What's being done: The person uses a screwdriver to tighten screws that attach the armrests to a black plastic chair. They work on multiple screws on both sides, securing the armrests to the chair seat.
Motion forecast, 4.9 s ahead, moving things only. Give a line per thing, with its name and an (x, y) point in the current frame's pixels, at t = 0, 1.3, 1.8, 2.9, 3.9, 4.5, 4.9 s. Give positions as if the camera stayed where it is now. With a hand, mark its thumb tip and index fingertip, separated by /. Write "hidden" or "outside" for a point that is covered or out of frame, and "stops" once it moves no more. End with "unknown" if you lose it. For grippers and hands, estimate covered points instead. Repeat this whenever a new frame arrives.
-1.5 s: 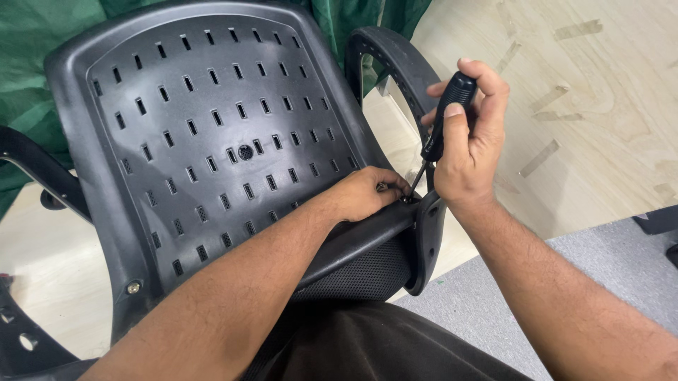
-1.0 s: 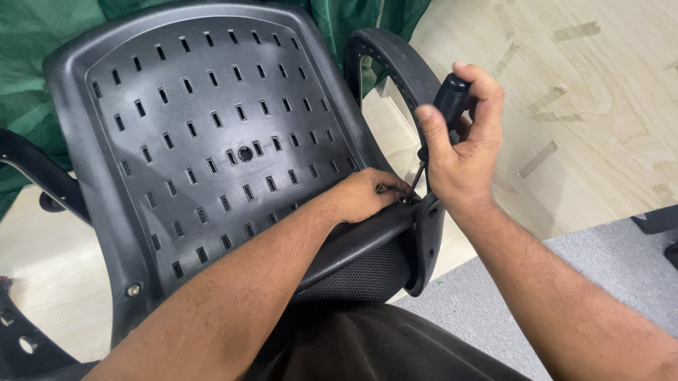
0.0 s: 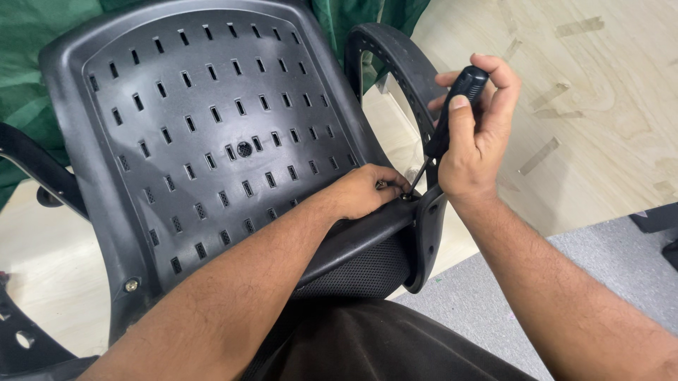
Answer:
black-handled screwdriver: (448, 124) (446, 127) (444, 129) (441, 126) (439, 142) (447, 133) (445, 133)
right hand: (454, 97)/(478, 63) (461, 107)/(472, 72) (436, 94)/(462, 60) (439, 98)/(457, 76) (442, 124)/(455, 98) (464, 116)/(469, 86) (444, 117)/(464, 88)

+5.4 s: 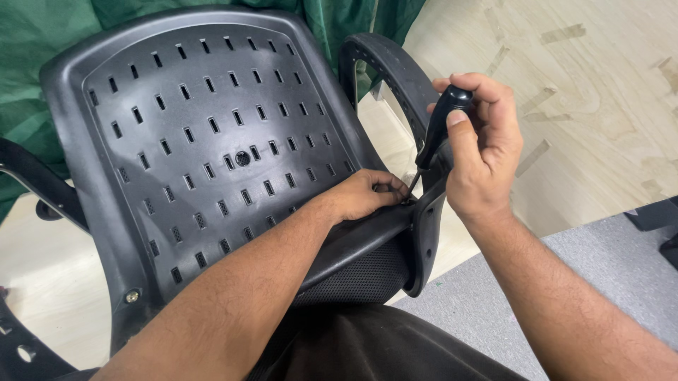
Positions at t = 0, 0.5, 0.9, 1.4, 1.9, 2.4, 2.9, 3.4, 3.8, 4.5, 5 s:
black-handled screwdriver: (438, 132) (434, 133) (439, 132) (438, 133) (438, 131) (432, 127) (436, 133) (482, 102) (456, 115) stops
right hand: (454, 115)/(460, 83) (429, 109)/(454, 83) (450, 122)/(467, 79) (430, 112)/(456, 81) (441, 110)/(453, 77) (435, 99)/(446, 73) (433, 111)/(447, 79) (506, 72)/(568, 43) (466, 72)/(494, 42) (458, 76)/(486, 44) (453, 76)/(482, 44)

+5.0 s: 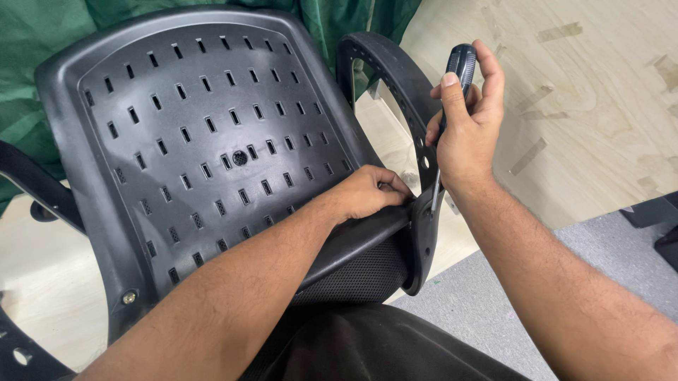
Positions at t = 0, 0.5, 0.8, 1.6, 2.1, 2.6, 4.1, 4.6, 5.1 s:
black-handled screwdriver: (448, 116) (448, 117) (448, 116) (449, 116) (448, 117) (448, 118) (441, 114) (404, 97) (146, 221)
metal screw: (383, 186) (385, 186) (385, 187) (387, 185) (388, 186) (387, 188) hidden hidden outside
left hand: (406, 200)/(408, 197) (405, 199)/(404, 198) (406, 199)/(407, 197) (405, 203)/(398, 197) (414, 200)/(399, 201) (413, 201)/(400, 201) (297, 169)/(307, 165) (218, 259)/(216, 262) (137, 379)/(130, 372)
right hand: (450, 77)/(479, 45) (448, 79)/(479, 47) (447, 78)/(480, 46) (445, 79)/(479, 46) (444, 80)/(478, 46) (442, 82)/(476, 48) (441, 77)/(467, 41) (408, 58)/(419, 28) (137, 224)/(147, 159)

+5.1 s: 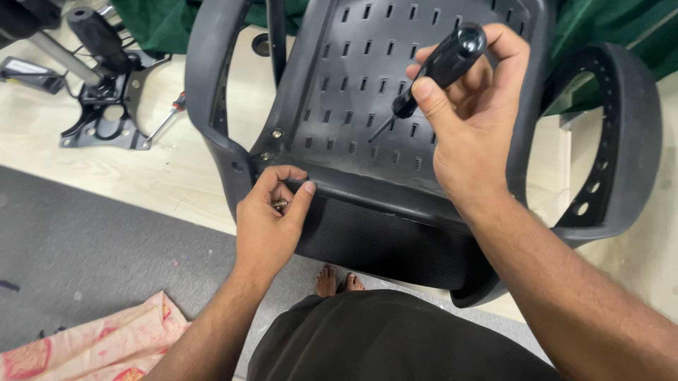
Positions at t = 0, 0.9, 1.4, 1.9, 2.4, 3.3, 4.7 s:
black-handled screwdriver: (426, 81) (289, 104) (274, 102) (281, 102) (273, 84) (244, 72) (252, 69)
metal screw: (276, 133) (276, 133) (276, 133) (292, 154) stops
left hand: (310, 186)/(304, 179) (264, 142)/(273, 156) (271, 141)/(275, 147) (279, 143)/(286, 141) (278, 149)/(286, 146) stops
right hand: (420, 79)/(473, 34) (279, 114)/(302, 67) (262, 114)/(286, 70) (267, 116)/(291, 68) (259, 90)/(269, 36) (228, 63)/(223, 31) (247, 50)/(237, 23)

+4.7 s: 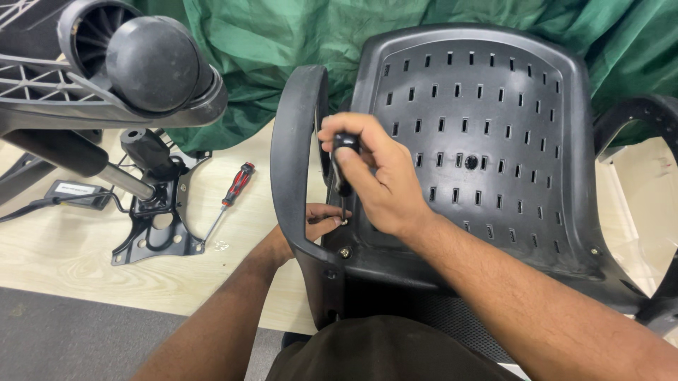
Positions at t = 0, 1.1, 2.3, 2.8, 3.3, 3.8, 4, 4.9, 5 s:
right hand: (338, 155)/(327, 133) (330, 155)/(322, 135) (327, 155)/(322, 134) (332, 150)/(320, 130) (328, 160)/(320, 135) (335, 151)/(322, 123) (327, 158)/(323, 127) (321, 167)/(321, 138) (324, 161)/(318, 130)

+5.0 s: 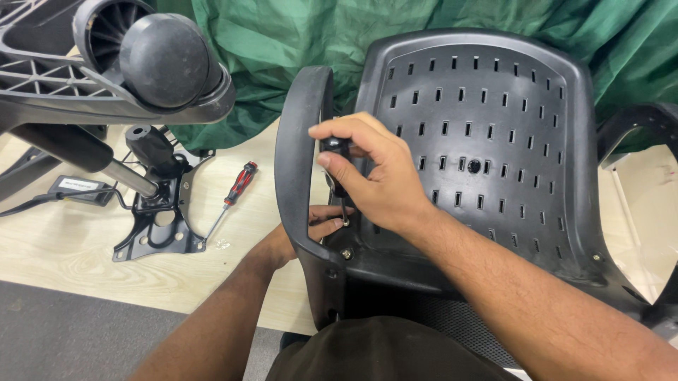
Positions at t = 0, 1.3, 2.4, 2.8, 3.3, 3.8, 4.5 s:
right hand: (326, 161)/(322, 129) (326, 158)/(322, 124) (332, 147)/(318, 129) (330, 151)/(321, 130) (333, 152)/(319, 132) (330, 159)/(322, 132) (324, 159)/(318, 132)

